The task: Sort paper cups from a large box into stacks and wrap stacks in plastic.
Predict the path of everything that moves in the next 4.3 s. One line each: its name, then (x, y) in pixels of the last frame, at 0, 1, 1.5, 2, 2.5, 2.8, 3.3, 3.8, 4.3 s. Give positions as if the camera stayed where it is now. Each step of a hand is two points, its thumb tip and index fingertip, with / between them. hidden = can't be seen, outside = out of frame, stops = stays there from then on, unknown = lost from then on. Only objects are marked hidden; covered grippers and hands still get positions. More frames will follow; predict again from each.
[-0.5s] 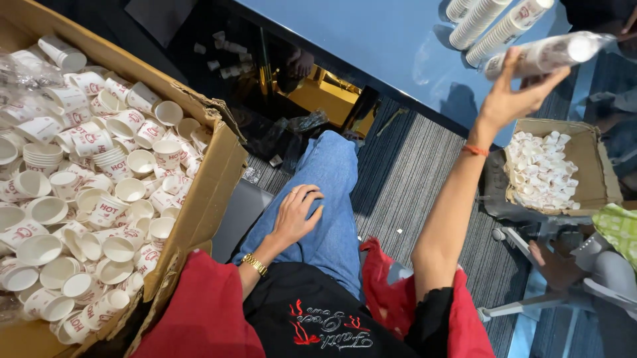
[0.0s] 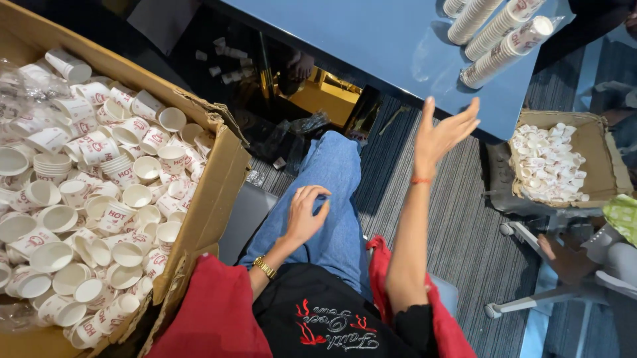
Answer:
short stack of white paper cups: hidden hidden hidden hidden hidden (150, 144) (161, 157) (166, 159) (163, 163)
left hand: (328, 205)/(329, 197) (390, 210)/(405, 205) (318, 247)/(305, 252) (249, 226)/(236, 237) (193, 237)/(177, 234) (215, 259)/(188, 241) (183, 268)/(179, 247) (121, 191)/(116, 185) (131, 208)/(132, 205)
right hand: (422, 99)/(480, 99) (308, 202)/(296, 191) (386, 217)/(385, 209) (245, 174)/(239, 166) (191, 172)/(186, 161) (146, 159)/(165, 153) (165, 163)/(169, 155) (167, 164)/(172, 157) (165, 168)/(172, 159)

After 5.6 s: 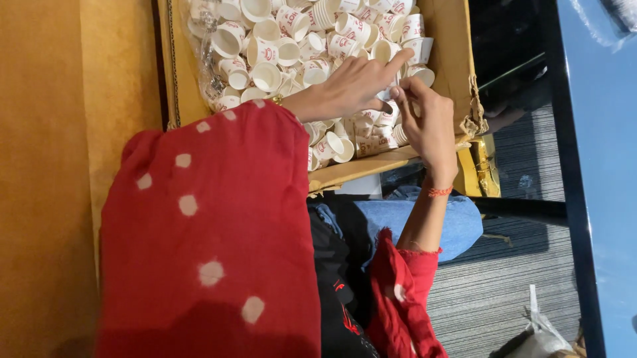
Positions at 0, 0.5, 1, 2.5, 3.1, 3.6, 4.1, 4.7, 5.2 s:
short stack of white paper cups: (390, 94) (383, 109) (409, 77) (399, 94) (389, 82) (393, 90) (402, 86) (397, 101) (387, 91)
left hand: (380, 105)/(405, 48) (343, 126)/(344, 99) (390, 65)/(397, 51) (313, 67)/(318, 64) (367, 74)/(379, 74) (378, 101)/(388, 90) (385, 101)/(395, 75) (382, 12)/outside unknown
right hand: (394, 89)/(398, 92) (383, 104)/(390, 107) (415, 78)/(412, 82) (389, 101)/(396, 99) (388, 94)/(397, 90) (393, 95)/(410, 103) (395, 96)/(407, 93) (385, 103)/(408, 109) (379, 100)/(397, 101)

